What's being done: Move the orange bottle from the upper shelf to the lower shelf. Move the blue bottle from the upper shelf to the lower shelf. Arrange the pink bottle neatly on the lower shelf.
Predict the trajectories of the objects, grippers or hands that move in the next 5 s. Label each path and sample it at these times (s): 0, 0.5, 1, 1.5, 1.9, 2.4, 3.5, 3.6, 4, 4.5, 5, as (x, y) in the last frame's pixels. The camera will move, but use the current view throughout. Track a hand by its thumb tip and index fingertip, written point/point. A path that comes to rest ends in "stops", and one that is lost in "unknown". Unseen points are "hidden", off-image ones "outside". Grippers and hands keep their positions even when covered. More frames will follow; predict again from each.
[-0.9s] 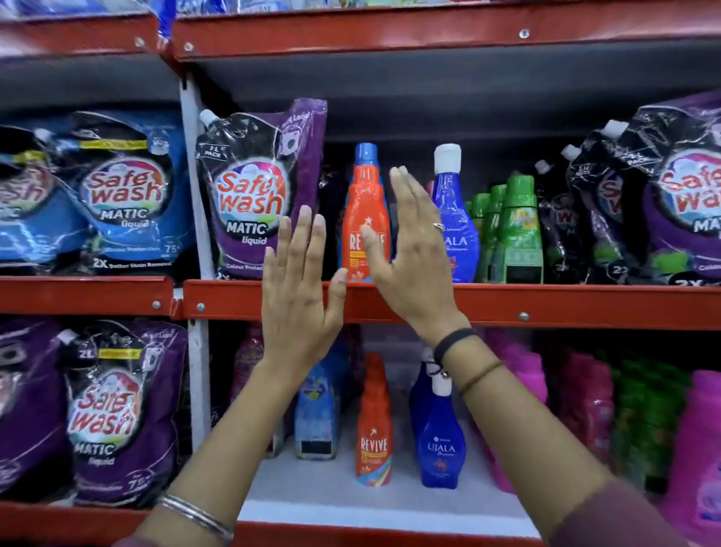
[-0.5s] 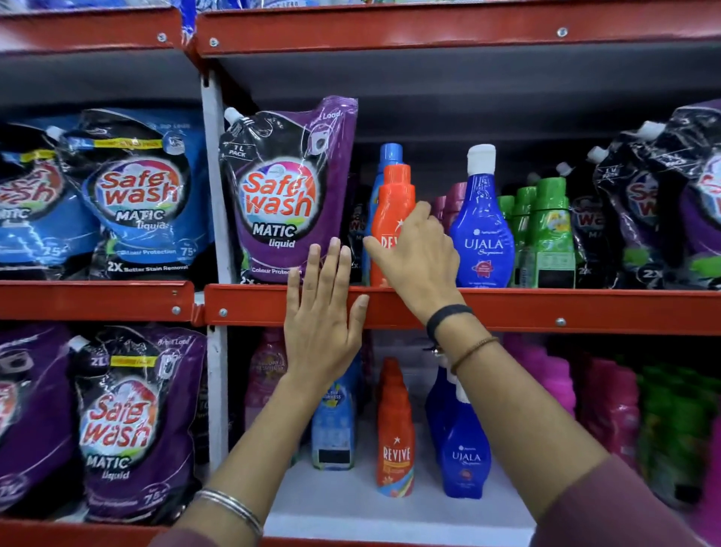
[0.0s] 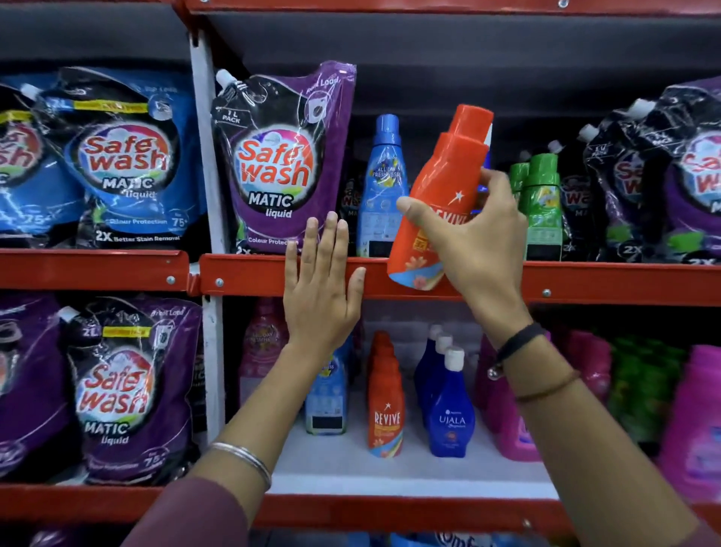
orange Revive bottle: (440, 200) (420, 382) (393, 427) (391, 433) stops
blue Ujala bottle: (482, 189) (482, 189) (482, 189) (482, 189) (482, 189) (486, 188) (480, 411) (475, 419) (464, 425) stops
pink Vanish bottle: (694, 423) (694, 423) (694, 423) (694, 423) (694, 423) (694, 423) (694, 423) (694, 423) (694, 423) (694, 423) (707, 415)
left hand: (356, 263)/(336, 220) (364, 269)/(355, 227) (364, 268)/(355, 228) (363, 268)/(354, 228) (396, 282)/(385, 239) (427, 265)/(414, 224) (425, 266)/(412, 227) (425, 266)/(411, 229) (424, 265)/(411, 228) (460, 270)/(449, 232) (476, 262)/(469, 226)
right hand: (401, 195)/(465, 170) (388, 386)/(430, 356) (367, 437)/(408, 409) (398, 397)/(434, 370) (478, 242)/(512, 209) (475, 211)/(499, 190) (475, 435)/(488, 401) (471, 441)/(483, 408) (461, 447)/(472, 417) (532, 423)/(539, 398) (669, 417)/outside

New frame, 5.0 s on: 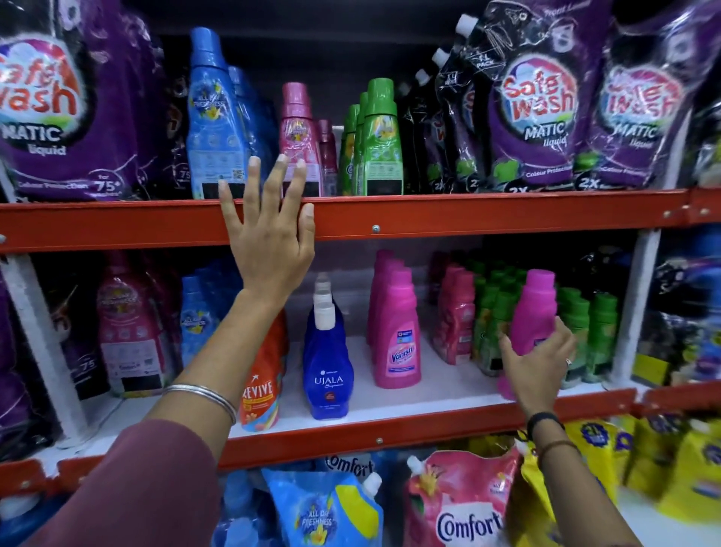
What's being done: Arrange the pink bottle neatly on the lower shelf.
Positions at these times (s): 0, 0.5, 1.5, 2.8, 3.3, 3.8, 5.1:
pink Vanish bottle: (531, 330) (520, 332) (405, 343) stops
left hand: (303, 200)/(295, 162) (302, 200)/(294, 164) (305, 205)/(295, 166) (387, 362)/(389, 344) (325, 380)/(336, 355) (298, 368)/(316, 349) (201, 383)/(230, 357)
right hand: (504, 336)/(554, 320) (496, 342)/(545, 326) (378, 354)/(431, 341) (454, 354)/(428, 350) (400, 386)/(379, 367) (370, 353)/(341, 352) (276, 372)/(268, 365)

